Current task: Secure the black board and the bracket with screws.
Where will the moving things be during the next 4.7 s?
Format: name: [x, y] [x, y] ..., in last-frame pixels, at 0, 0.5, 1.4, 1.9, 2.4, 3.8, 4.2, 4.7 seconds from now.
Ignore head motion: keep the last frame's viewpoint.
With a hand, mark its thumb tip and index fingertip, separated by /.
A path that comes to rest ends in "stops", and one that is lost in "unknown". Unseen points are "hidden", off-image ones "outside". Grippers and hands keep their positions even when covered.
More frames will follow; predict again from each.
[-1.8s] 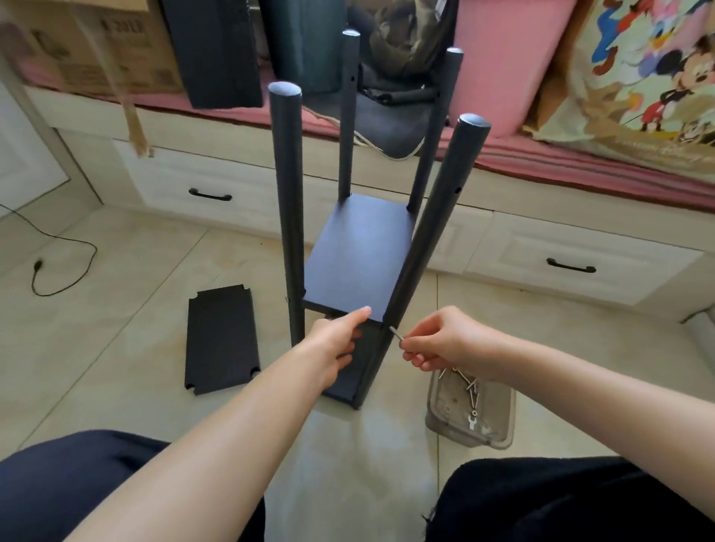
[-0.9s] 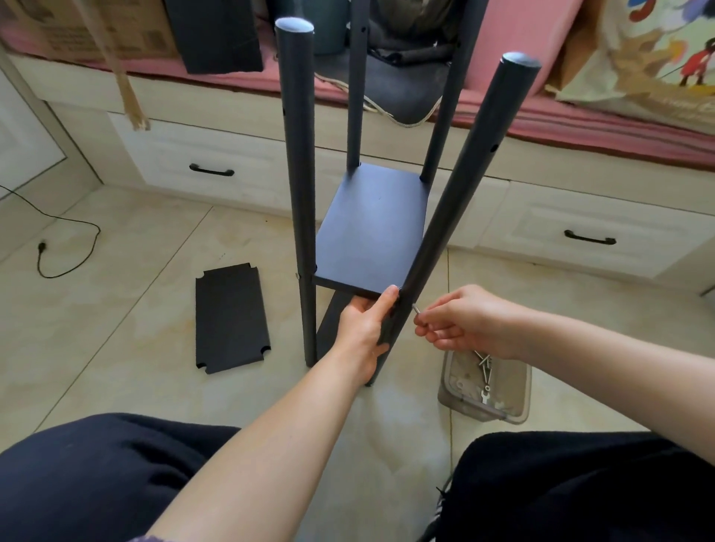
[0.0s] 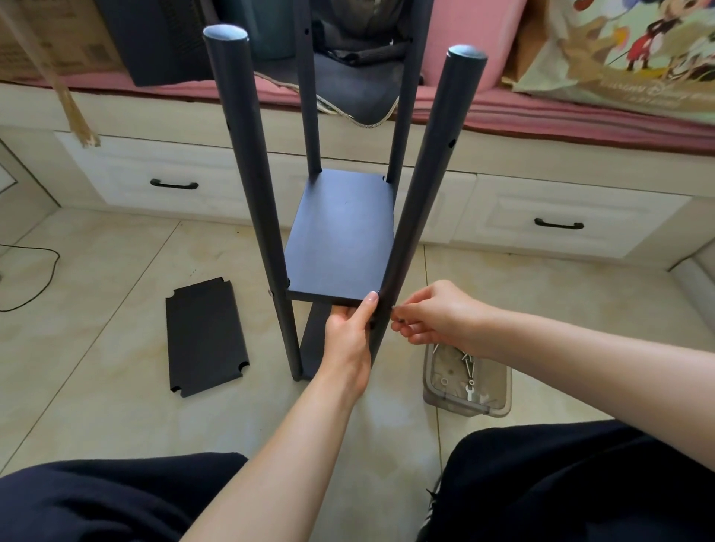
black four-legged shelf rack: [342, 237] [344, 238] [345, 221] [348, 216] [342, 217] [340, 226] stops
silver screw: [394, 310] [398, 298] [407, 274] [417, 258] [410, 258] [415, 272] [411, 273] [409, 276]
left hand: [374, 295]/[370, 286] [380, 302]/[381, 295] [387, 267]/[389, 263] [396, 249]/[395, 248] [391, 251]/[391, 248] [387, 254]/[394, 250] [384, 255]/[393, 252] [387, 258]/[396, 258]
right hand: [393, 313]/[393, 322] [390, 318]/[399, 316] [407, 281]/[412, 275] [418, 267]/[426, 261] [413, 268]/[421, 264] [414, 284]/[398, 242] [407, 284]/[397, 242] [404, 287]/[395, 244]

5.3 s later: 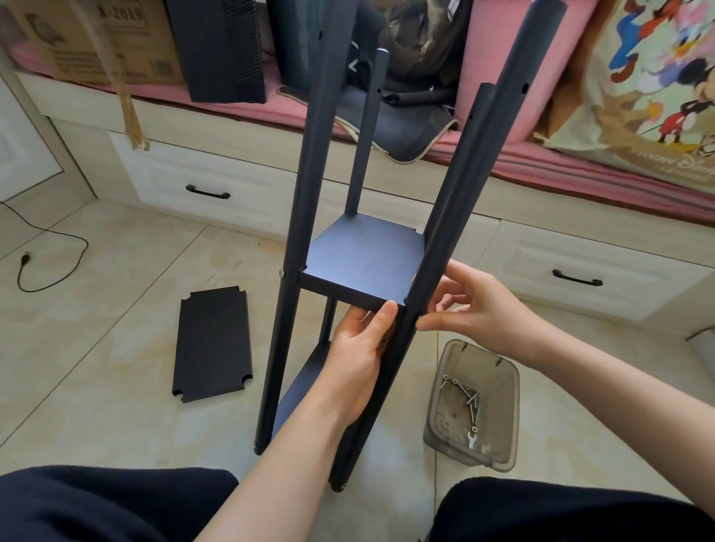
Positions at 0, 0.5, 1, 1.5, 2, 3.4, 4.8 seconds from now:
black four-legged shelf rack: [364, 259] [348, 256] [348, 258] [337, 265] [347, 252] [364, 261] [387, 260]
left hand: [395, 300]/[407, 291] [377, 293]/[387, 283] [373, 295]/[383, 287] [338, 304]/[319, 316] [384, 320]/[387, 279] [404, 332]/[391, 287] [394, 333]/[386, 288]
right hand: [412, 325]/[410, 281] [390, 315]/[386, 261] [385, 322]/[387, 253] [376, 342]/[361, 290] [371, 308]/[360, 280] [436, 307]/[424, 318] [457, 388]/[452, 380]

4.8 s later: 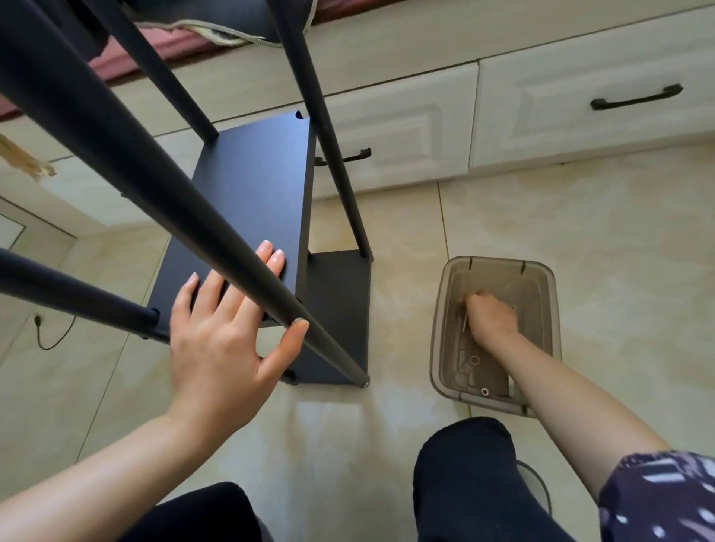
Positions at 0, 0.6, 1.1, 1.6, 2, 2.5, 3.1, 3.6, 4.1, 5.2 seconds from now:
black four-legged shelf rack: [246, 212] [239, 222] [208, 231] [165, 226] [66, 262] [64, 328] [110, 341] [114, 346] [125, 341] [127, 345]
left hand: [297, 313]/[272, 251] [301, 312]/[278, 256] [299, 323]/[286, 252] [242, 293]/[233, 233] [91, 326]/[91, 267] [83, 384]/[68, 349] [123, 393]/[127, 361] [120, 403]/[137, 403] [148, 409]/[145, 354] [153, 410]/[163, 386]
right hand: [481, 314]/[474, 306] [490, 322]/[476, 319] [371, 316]/[363, 329] [284, 278]/[287, 304] [191, 296]/[190, 320] [154, 331]/[167, 349] [170, 341]/[182, 356] [174, 351]/[188, 366] [181, 357]/[192, 371] [187, 350]/[198, 361]

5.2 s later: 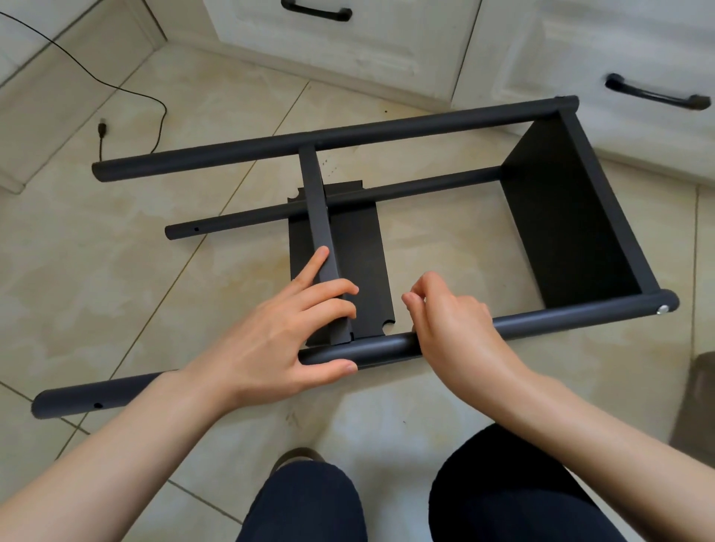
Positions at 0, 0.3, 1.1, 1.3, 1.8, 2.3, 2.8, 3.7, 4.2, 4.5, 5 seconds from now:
small silver nut: hidden [377, 297] [358, 305] [356, 314] hidden hidden hidden hidden hidden hidden hidden
left hand: [358, 361]/[354, 322] [357, 363]/[358, 281] [356, 361]/[343, 263] stops
right hand: [410, 288]/[417, 309] [369, 281]/[377, 300] [349, 294]/[356, 316] [345, 305]/[356, 316] [344, 335]/[349, 336] [344, 330]/[348, 337] [344, 335]/[353, 342] stops

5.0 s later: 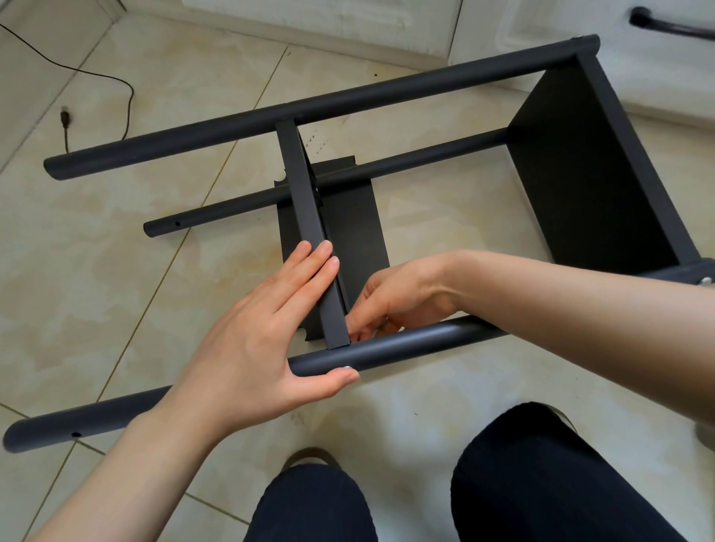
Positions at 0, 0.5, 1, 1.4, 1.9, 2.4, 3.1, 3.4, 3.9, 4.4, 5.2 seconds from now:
black four-legged shelf rack: [313, 230] [312, 230] [313, 229] [312, 230] [312, 230] [312, 230] [313, 230] [314, 230] [316, 232] [318, 239] [312, 245]
left hand: [357, 370]/[336, 255] [356, 370]/[335, 255] [356, 370]/[335, 256] [356, 370]/[335, 256] [356, 370]/[335, 256] [356, 370]/[335, 255] [356, 370]/[335, 256] [356, 370]/[335, 256] [358, 369]/[336, 258] [352, 366]/[332, 281] [274, 361]/[275, 355]
right hand: [343, 335]/[355, 343] [338, 334]/[351, 341] [342, 332]/[350, 340] [343, 332]/[352, 340] [346, 335]/[355, 341] [342, 336]/[350, 342] [347, 337]/[357, 341] [347, 335]/[352, 340] [346, 333]/[354, 339] [380, 315]/[404, 333] [406, 350]/[379, 327]

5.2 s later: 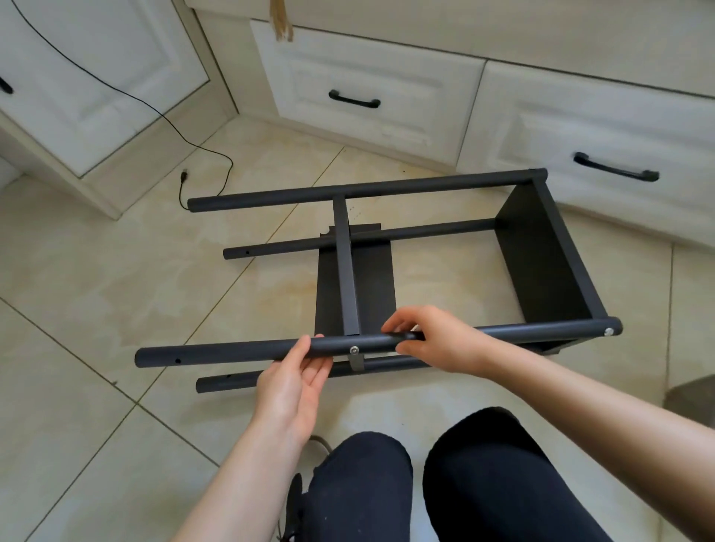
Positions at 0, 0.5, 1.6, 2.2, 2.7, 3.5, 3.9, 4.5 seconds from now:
black four-legged shelf rack: [345, 268] [359, 271] outside outside outside outside outside outside
silver screw: [354, 350] [373, 318] [701, 391] [559, 416] [578, 347] hidden hidden hidden
left hand: [309, 339]/[309, 339] [310, 299]/[307, 297] outside/[692, 237] [673, 403]/[713, 371] [627, 275]/[668, 227] [515, 208]/[509, 160] [598, 297]/[584, 310] [709, 335]/outside
right hand: [397, 346]/[381, 330] [426, 326]/[406, 309] outside outside outside outside outside outside

